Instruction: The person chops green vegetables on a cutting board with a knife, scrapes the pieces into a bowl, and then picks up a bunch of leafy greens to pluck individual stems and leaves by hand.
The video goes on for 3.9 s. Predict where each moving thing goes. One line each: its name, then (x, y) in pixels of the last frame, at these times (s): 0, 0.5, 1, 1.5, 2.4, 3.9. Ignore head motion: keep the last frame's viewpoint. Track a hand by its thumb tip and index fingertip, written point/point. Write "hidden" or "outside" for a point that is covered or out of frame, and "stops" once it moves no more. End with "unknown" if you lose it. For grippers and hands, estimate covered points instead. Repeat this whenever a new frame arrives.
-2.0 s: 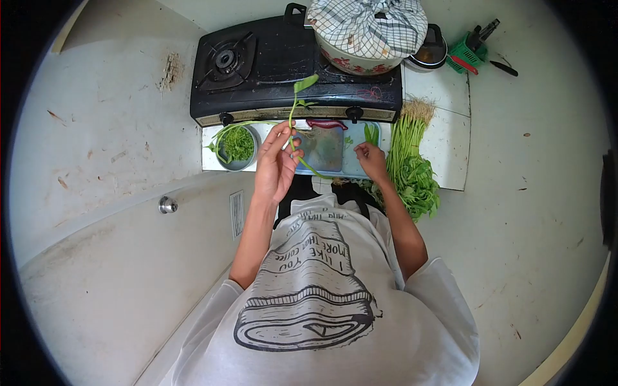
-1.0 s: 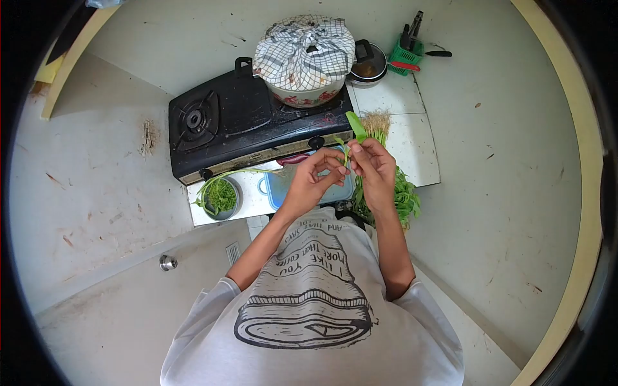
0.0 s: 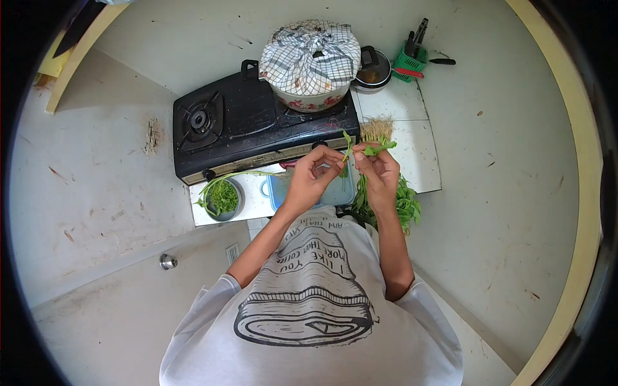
thin water spinach stem: (345, 157) (342, 159) (339, 162) (302, 163) (283, 180) (297, 180)
left hand: (341, 167)/(343, 159) (338, 167)/(340, 160) (337, 168)/(337, 161) (302, 156)/(305, 152) (280, 168)/(285, 164) (297, 171)/(298, 166)
right hand: (358, 155)/(357, 146) (355, 160)/(355, 154) (353, 166)/(351, 159) (353, 166)/(354, 166) (346, 174)/(348, 173) (309, 164)/(304, 162)

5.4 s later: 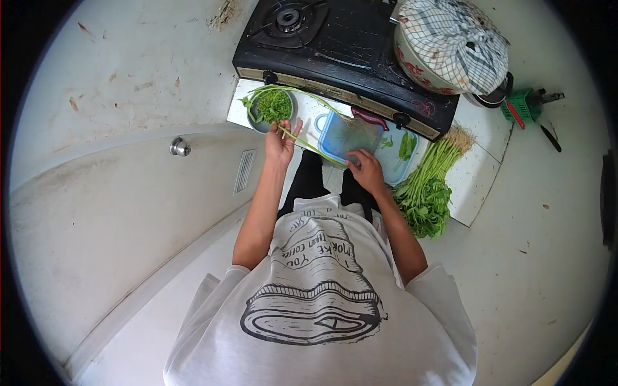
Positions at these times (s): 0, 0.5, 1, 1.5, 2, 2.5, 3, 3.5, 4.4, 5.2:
thin water spinach stem: (312, 147) (330, 142) (340, 137) (317, 108) (314, 107) stops
branched leafy water spinach stem: (287, 89) (287, 89) (287, 89) (287, 89) (289, 90) (283, 69) (326, 80) (377, 107) (415, 137) (392, 136)
left hand: (275, 123)/(279, 122) (295, 118)/(302, 116) (304, 111)/(310, 116) (260, 94)/(271, 94) (253, 98)/(263, 101) (224, 66)/(234, 60) (280, 81)/(291, 61) (359, 111)/(365, 105) (422, 160)/(423, 150) (398, 152)/(403, 148)
right hand: (348, 163)/(349, 155) (353, 160)/(354, 157) (350, 149)/(351, 148) (304, 104)/(306, 97) (281, 88)/(281, 83) (256, 70)/(259, 65) (297, 83)/(301, 73) (360, 123)/(366, 114) (418, 172)/(425, 170) (403, 178)/(406, 178)

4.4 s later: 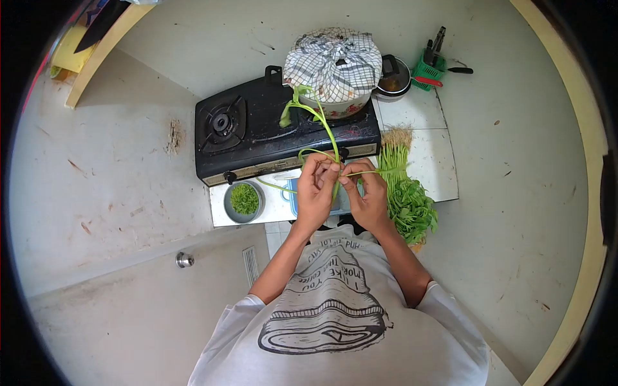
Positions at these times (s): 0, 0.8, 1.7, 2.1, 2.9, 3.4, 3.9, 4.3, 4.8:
branched leafy water spinach stem: (337, 157) (325, 168) (302, 172) (311, 163) (336, 158) (344, 163) (318, 157) (309, 160) (298, 154)
left hand: (338, 168)/(335, 160) (324, 174)/(328, 170) (302, 176)/(300, 171) (309, 168)/(311, 164) (333, 166)/(335, 165) (344, 170)/(344, 167) (319, 165)/(325, 160) (308, 165)/(317, 161) (297, 159)/(305, 156)
right hand: (341, 177)/(346, 172) (359, 194)/(362, 194) (367, 201)/(372, 198) (348, 194)/(351, 190) (343, 169)/(342, 163) (350, 170)/(347, 167) (367, 192)/(367, 191) (368, 188)/(369, 188) (364, 185)/(368, 186)

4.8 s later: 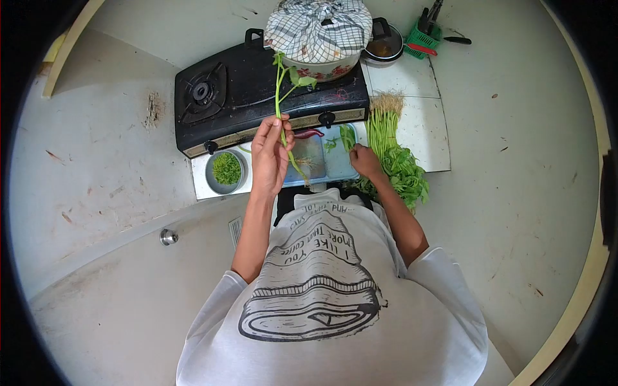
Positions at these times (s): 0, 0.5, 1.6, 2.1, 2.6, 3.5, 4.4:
branched leafy water spinach stem: (279, 118) (292, 115) (293, 123) (314, 122) (319, 132) (315, 137) (320, 147)
left hand: (276, 122)/(285, 118) (287, 118)/(300, 116) (290, 127)/(299, 119) (309, 129)/(316, 126) (315, 138)/(320, 131) (311, 145)/(313, 139) (314, 153)/(317, 145)
right hand: (352, 152)/(355, 153) (354, 161)/(359, 164) (354, 145)/(354, 136) (349, 129)/(341, 129) (325, 139)/(323, 133) (320, 148)/(323, 142) (326, 158)/(332, 155)

